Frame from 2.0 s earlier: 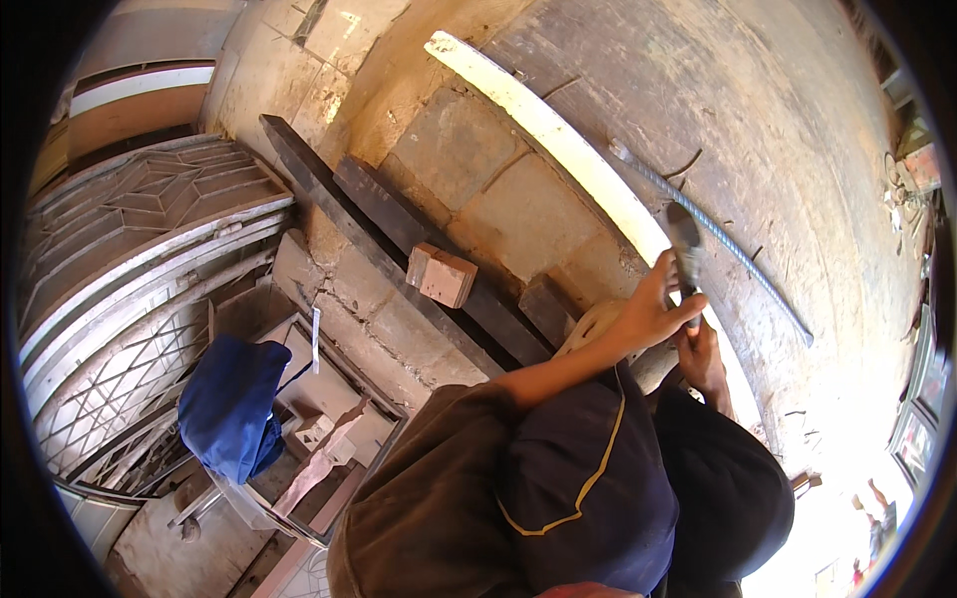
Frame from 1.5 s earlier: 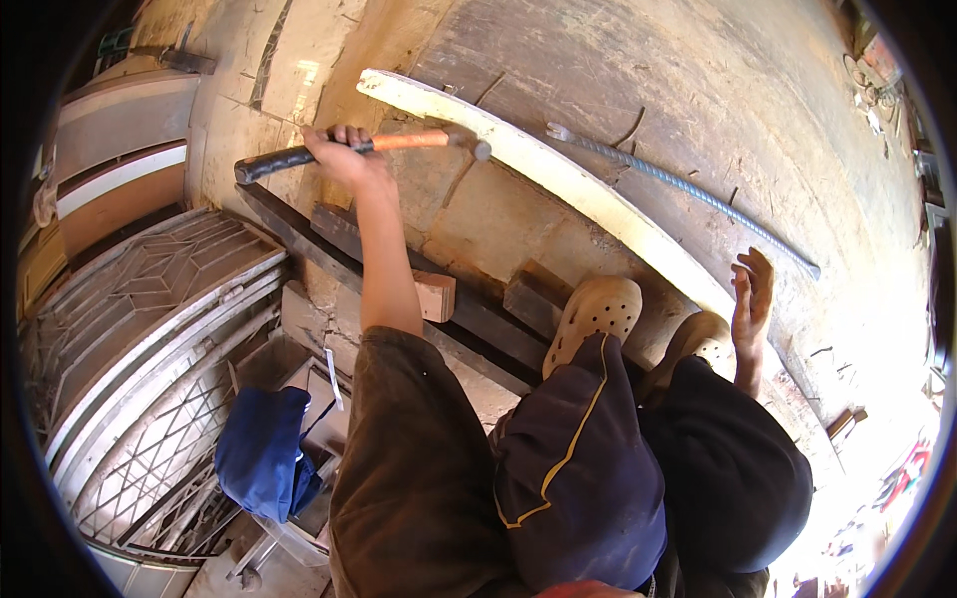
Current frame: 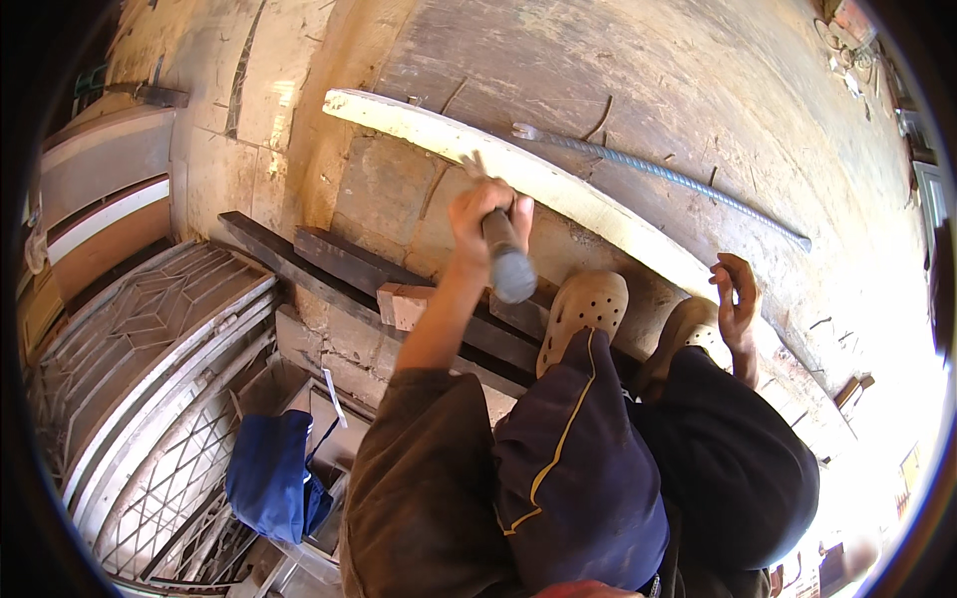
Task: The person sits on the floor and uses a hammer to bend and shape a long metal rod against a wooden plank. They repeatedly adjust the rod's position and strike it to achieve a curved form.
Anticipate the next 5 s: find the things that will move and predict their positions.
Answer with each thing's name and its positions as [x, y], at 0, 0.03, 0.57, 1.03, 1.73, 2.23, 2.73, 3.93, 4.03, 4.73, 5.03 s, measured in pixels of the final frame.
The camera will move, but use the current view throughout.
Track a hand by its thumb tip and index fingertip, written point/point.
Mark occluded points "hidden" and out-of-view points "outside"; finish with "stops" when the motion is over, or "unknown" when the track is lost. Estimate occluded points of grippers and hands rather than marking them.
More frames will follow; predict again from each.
claw hammer with orange and black handle: [495, 224] [494, 229] [337, 195] [368, 160] [433, 186] [659, 254] [735, 268] [747, 269] [744, 266] [792, 302] [772, 417]
left hand: [527, 193]/[508, 206] [526, 201]/[511, 212] [276, 184]/[298, 193] [373, 131]/[370, 138] [449, 145]/[439, 124] [653, 251]/[632, 173] [403, 119]/[366, 110] [377, 139]/[357, 114] [376, 137]/[356, 113] [367, 114]/[352, 104] [364, 109]/[349, 111]
right hand: [719, 273]/[720, 259] [719, 273]/[719, 259] [700, 275]/[702, 260] [703, 274]/[703, 261] [694, 279]/[697, 262] [649, 293]/[660, 282] [697, 292]/[690, 314] [707, 290]/[697, 305] [704, 289]/[697, 305] [759, 307]/[746, 317] [750, 406]/[740, 412]

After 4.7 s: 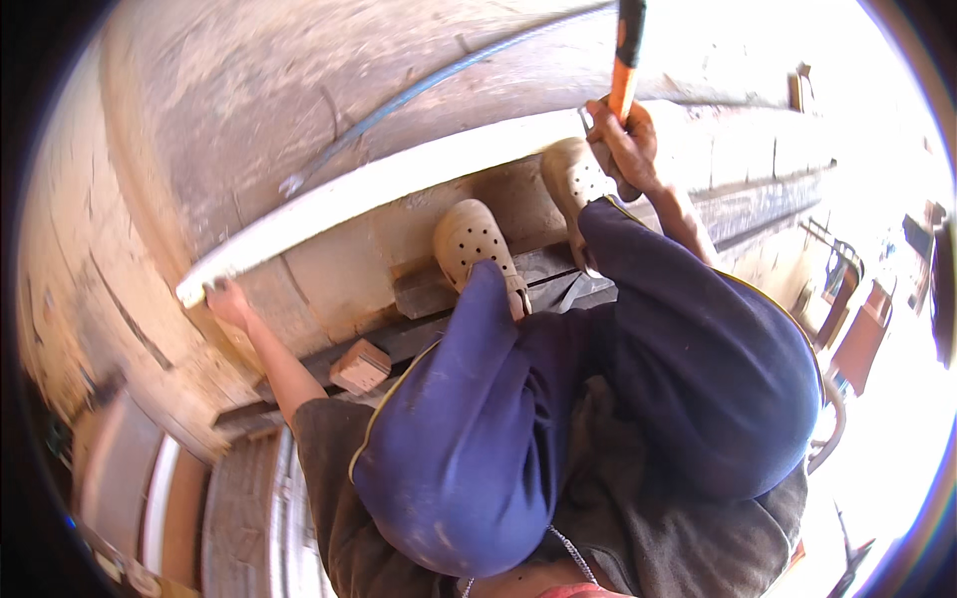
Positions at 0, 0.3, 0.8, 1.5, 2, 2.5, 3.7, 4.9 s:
claw hammer with orange and black handle: [625, 67] [743, 181] [719, 185] [687, 192] [681, 187] [723, 187] [697, 206] [689, 183]
left hand: [216, 279]/[203, 283] [214, 276]/[210, 286] [241, 238]/[211, 253] [445, 167]/[411, 136] [444, 192]/[394, 173] [438, 196]/[388, 174] [467, 207]/[436, 178] [412, 161]/[383, 148]
right hand: [593, 105]/[597, 124] [699, 186]/[696, 199] [692, 199]/[688, 216] [664, 216]/[662, 224] [665, 220]/[664, 231] [699, 208]/[697, 222] [683, 227]/[681, 232] [683, 184]/[687, 180]

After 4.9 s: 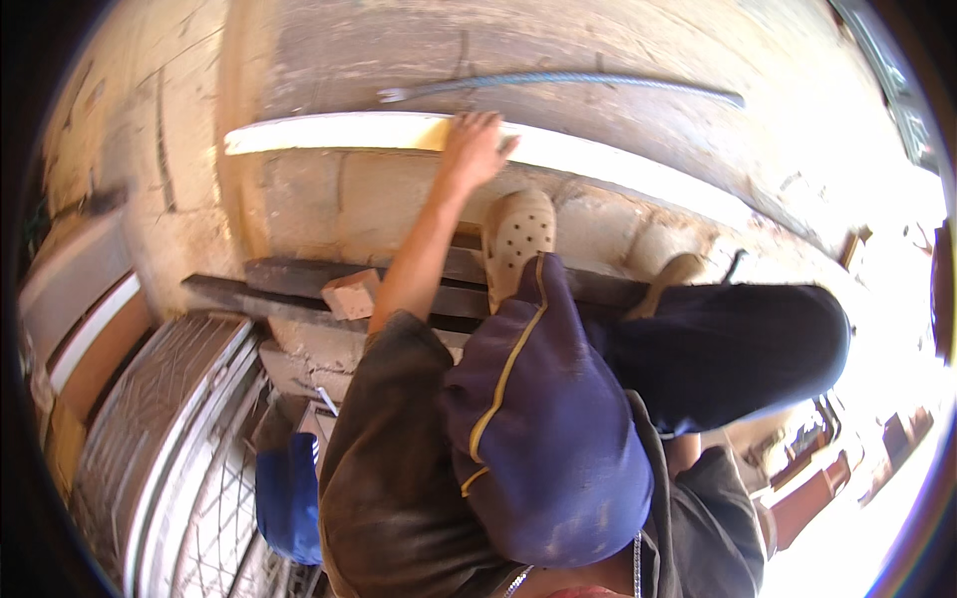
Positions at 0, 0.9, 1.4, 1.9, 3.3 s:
long white-faced wooden plank: [523, 145] [512, 162] [519, 167] [548, 170] [555, 166]
left hand: [518, 133]/[497, 109] [507, 186]/[498, 167] [491, 138]/[478, 119] [489, 125]/[465, 125] [489, 130]/[471, 117]
right hand: [720, 286]/[725, 285] [726, 287]/[733, 283] [724, 276]/[733, 271] [676, 174]/[681, 184] [646, 215]/[666, 184]

